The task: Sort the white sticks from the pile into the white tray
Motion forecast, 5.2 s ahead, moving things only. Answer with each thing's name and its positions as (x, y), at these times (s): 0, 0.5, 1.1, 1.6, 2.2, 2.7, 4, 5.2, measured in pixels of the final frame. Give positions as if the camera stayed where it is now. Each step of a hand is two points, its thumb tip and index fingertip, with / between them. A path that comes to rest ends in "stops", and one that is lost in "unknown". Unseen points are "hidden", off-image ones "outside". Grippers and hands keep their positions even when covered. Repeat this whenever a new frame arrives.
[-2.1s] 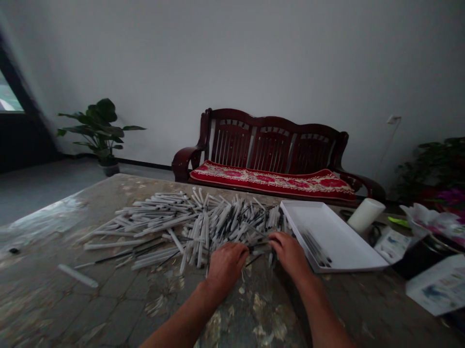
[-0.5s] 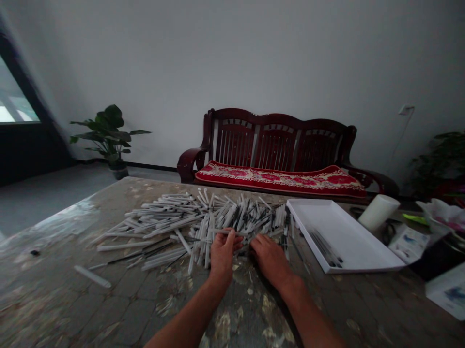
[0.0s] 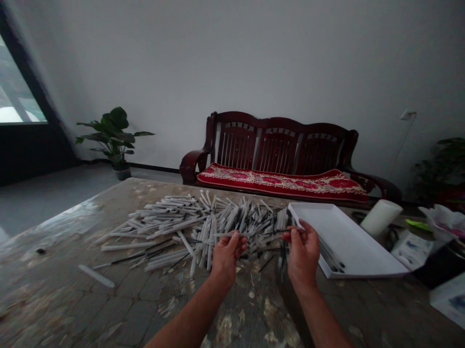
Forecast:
translucent white pen barrel: (227, 235) (229, 235) (231, 236) (232, 235) (232, 235) (233, 236) (236, 238) (246, 243)
thin black pen refill: (276, 231) (267, 234) (262, 234) hidden hidden hidden hidden hidden
left hand: (238, 232)/(236, 234) (240, 233)/(239, 236) (243, 233)/(241, 234) (241, 233)/(239, 236) (241, 233)/(239, 234) (246, 234)/(243, 235) (250, 237)/(246, 240) (255, 241)/(251, 244)
right hand: (294, 228)/(299, 222) (286, 231)/(290, 227) (287, 234)/(290, 231) (262, 247)/(257, 231) (263, 251)/(260, 250) (263, 241)/(263, 238) (265, 243)/(262, 243) (266, 244)/(264, 255)

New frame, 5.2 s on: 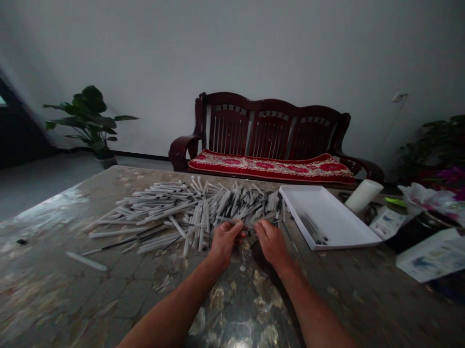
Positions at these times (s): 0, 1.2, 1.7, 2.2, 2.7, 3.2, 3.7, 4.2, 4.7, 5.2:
translucent white pen barrel: (237, 224) (233, 218) (237, 219) (239, 220) (252, 224) (251, 224) (252, 226) (251, 227) (235, 215) (288, 212)
left hand: (245, 222)/(241, 224) (241, 218)/(240, 223) (238, 217)/(242, 220) (241, 221)/(247, 221) (245, 231)/(250, 226) (243, 231)/(249, 226) (243, 231)/(248, 228) (242, 231)/(248, 227) (239, 217)/(241, 219) (250, 230)/(250, 225)
right hand: (256, 224)/(254, 233) (271, 215)/(267, 225) (262, 234)/(255, 231) (264, 225)/(261, 221) (271, 214)/(271, 215) (262, 220)/(263, 218) (262, 220)/(263, 223) (261, 219)/(264, 223) (247, 235)/(244, 237) (291, 218)/(288, 218)

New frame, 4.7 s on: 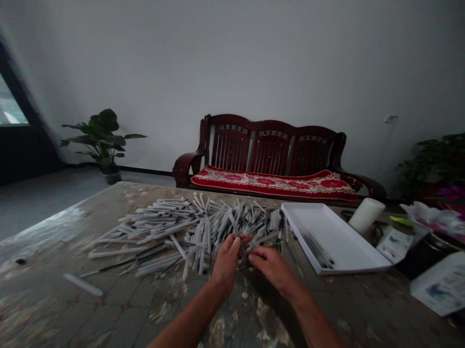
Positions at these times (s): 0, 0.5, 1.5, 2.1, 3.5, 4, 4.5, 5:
translucent white pen barrel: (238, 235) (291, 232) (314, 244) (312, 247) hidden hidden hidden hidden
translucent white pen barrel: hidden hidden hidden hidden hidden (248, 241) (232, 240) (230, 242)
left hand: (242, 237)/(243, 239) (253, 251)/(253, 246) (255, 262)/(259, 262) (254, 263)/(259, 265) (246, 259)/(249, 263) (249, 256)/(252, 247) (246, 246)/(243, 247) (244, 244)/(240, 245)
right hand: (250, 257)/(247, 259) (295, 239)/(292, 238) (317, 246)/(310, 237) (317, 252)/(312, 245) (261, 243)/(257, 244) (255, 239)/(249, 231) (279, 255)/(271, 254) (279, 250)/(276, 250)

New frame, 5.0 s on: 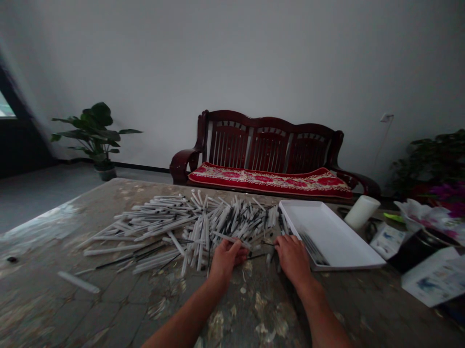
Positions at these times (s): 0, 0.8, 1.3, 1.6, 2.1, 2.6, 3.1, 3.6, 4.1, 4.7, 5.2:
right hand: (277, 246)/(274, 247) (268, 243)/(262, 244) (265, 245)/(260, 246) (260, 247)/(254, 237) (273, 233)/(262, 226) (254, 254)/(252, 253) (258, 241)/(257, 238) (255, 243)/(254, 240) (257, 243)/(254, 241) (261, 241)/(256, 251) (257, 243)/(255, 251)

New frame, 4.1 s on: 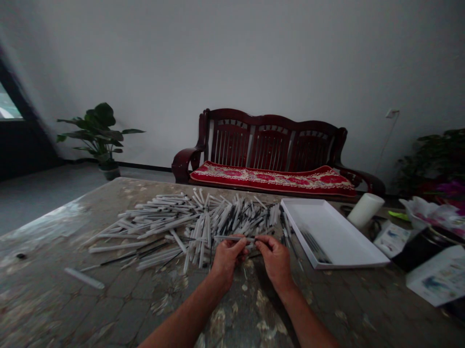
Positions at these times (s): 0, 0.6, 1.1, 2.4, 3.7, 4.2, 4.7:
translucent white pen barrel: (233, 238) (236, 239) (235, 239) (239, 240) (255, 243) stops
left hand: (248, 238)/(244, 238) (251, 240)/(247, 240) (252, 240)/(248, 242) (252, 239)/(248, 243) (250, 253)/(255, 246) stops
right hand: (258, 241)/(255, 238) (262, 239)/(257, 249) (258, 241)/(256, 248) (257, 240)/(255, 256) (276, 235)/(275, 233) (274, 243)/(271, 239) (274, 261)/(265, 261)

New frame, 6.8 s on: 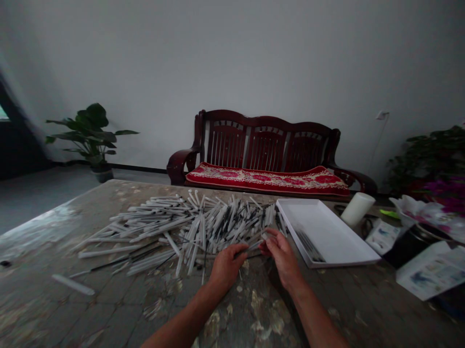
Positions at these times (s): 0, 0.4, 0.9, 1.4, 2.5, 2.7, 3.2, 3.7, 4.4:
translucent white pen barrel: (252, 246) (252, 245) (252, 245) (252, 245) (245, 242) (242, 240) (242, 242) (244, 242) (251, 242)
left hand: (245, 255)/(250, 248) (246, 254)/(251, 248) (245, 255)/(251, 248) (245, 255)/(250, 248) (240, 235)/(240, 238) (238, 234)/(237, 238) (240, 237)/(238, 239) (243, 239)/(241, 240) (241, 237)/(238, 242)
right hand: (266, 238)/(266, 232) (268, 237)/(268, 236) (269, 236)/(269, 232) (271, 236)/(271, 232) (257, 245)/(257, 242) (259, 245)/(255, 236) (261, 242)/(257, 245) (261, 240)/(259, 249) (273, 236)/(270, 242)

